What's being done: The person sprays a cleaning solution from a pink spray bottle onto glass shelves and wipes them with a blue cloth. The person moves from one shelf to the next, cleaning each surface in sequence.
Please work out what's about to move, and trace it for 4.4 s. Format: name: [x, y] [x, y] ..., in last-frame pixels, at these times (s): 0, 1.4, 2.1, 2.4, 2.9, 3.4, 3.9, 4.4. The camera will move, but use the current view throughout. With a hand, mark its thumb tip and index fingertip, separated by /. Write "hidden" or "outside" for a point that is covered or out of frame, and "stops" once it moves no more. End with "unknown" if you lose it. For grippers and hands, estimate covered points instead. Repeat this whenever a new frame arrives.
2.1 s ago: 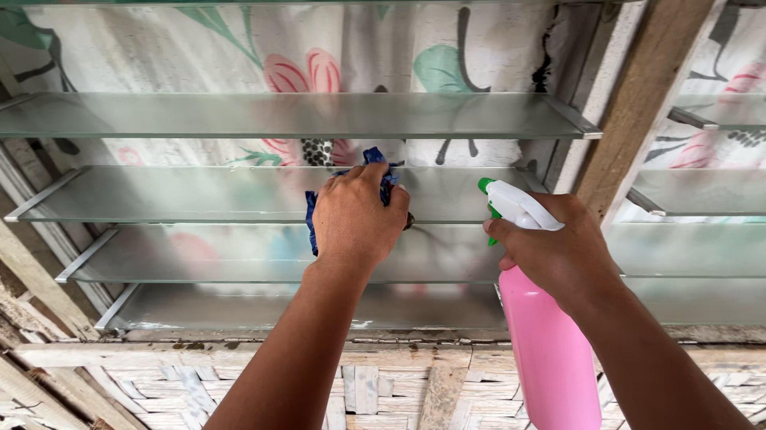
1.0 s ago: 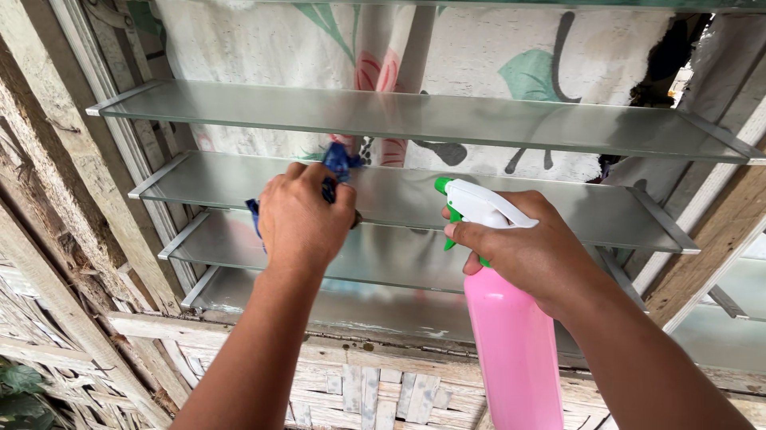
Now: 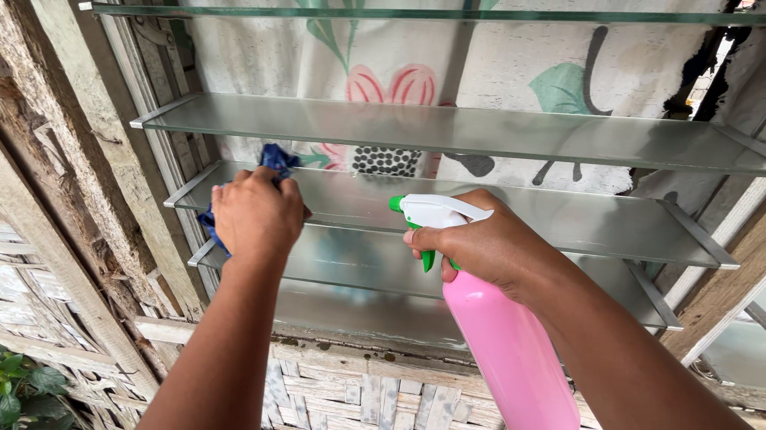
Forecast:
blue cloth: [249, 193] [218, 183] [254, 200] [318, 205] [347, 206] [349, 208] [442, 217] [449, 218]
pink spray bottle: [493, 320] [481, 318] [568, 341] [574, 343] [589, 341] [644, 349] [640, 351] [700, 365]
left hand: [284, 178]/[275, 179] [264, 169]/[258, 176] [295, 178]/[271, 178] [354, 189]/[334, 183] [391, 185]/[371, 184] [389, 189]/[374, 193] [490, 209]/[472, 205] [498, 203]/[473, 194]
right hand: [403, 235]/[411, 233] [402, 238]/[404, 227] [485, 250]/[498, 246] [489, 249]/[511, 241] [504, 247]/[519, 250] [570, 241]/[571, 246] [573, 246]/[581, 247] [618, 251]/[619, 251]

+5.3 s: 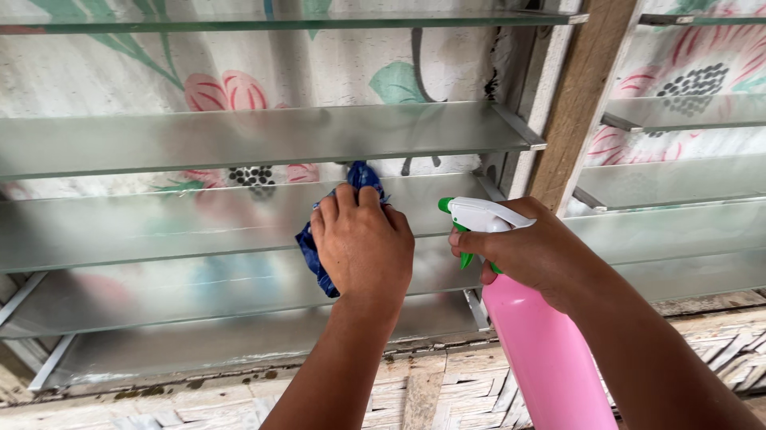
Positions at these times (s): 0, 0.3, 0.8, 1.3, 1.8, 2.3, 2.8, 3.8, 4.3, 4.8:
blue cloth: [343, 225] [349, 203] [406, 192] [414, 178] [450, 178] [390, 194] [429, 189] [365, 202] [327, 213] [365, 154]
pink spray bottle: [535, 322] [560, 332] [592, 328] [627, 319] [624, 318] [605, 318] [614, 313] [549, 296] [536, 306] [573, 282]
left hand: [383, 207]/[370, 205] [390, 184]/[380, 185] [457, 248]/[439, 174] [462, 231]/[449, 174] [505, 167]/[487, 175] [433, 174]/[419, 178] [475, 179]/[463, 188] [404, 185]/[398, 193] [367, 189]/[362, 191] [410, 106]/[404, 117]
right hand: [448, 240]/[471, 230] [474, 250]/[469, 249] [513, 239]/[513, 240] [551, 225]/[550, 220] [554, 227]/[578, 221] [533, 230]/[543, 228] [542, 225]/[552, 217] [492, 210]/[492, 203] [475, 221]/[477, 216] [494, 181]/[496, 180]

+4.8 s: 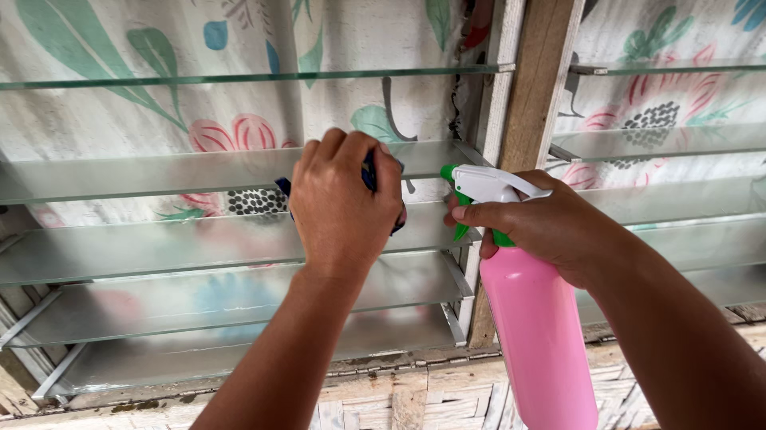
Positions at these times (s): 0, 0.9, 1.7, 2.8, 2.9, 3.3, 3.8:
blue cloth: [341, 191] [251, 174] [325, 161] [407, 150] [380, 151] [334, 159] [218, 167]
pink spray bottle: [528, 301] [479, 272] [533, 263] [584, 269] [570, 267] [523, 276] [443, 278]
left hand: [377, 152]/[374, 160] [295, 132]/[263, 134] [369, 140]/[352, 131] [460, 132]/[443, 125] [438, 141]/[412, 124] [385, 148]/[371, 139] [262, 147]/[260, 145]
right hand: [454, 213]/[459, 212] [382, 192]/[386, 182] [451, 183]/[458, 186] [507, 180]/[517, 173] [499, 176]/[523, 165] [442, 186]/[452, 174] [347, 195]/[351, 182]

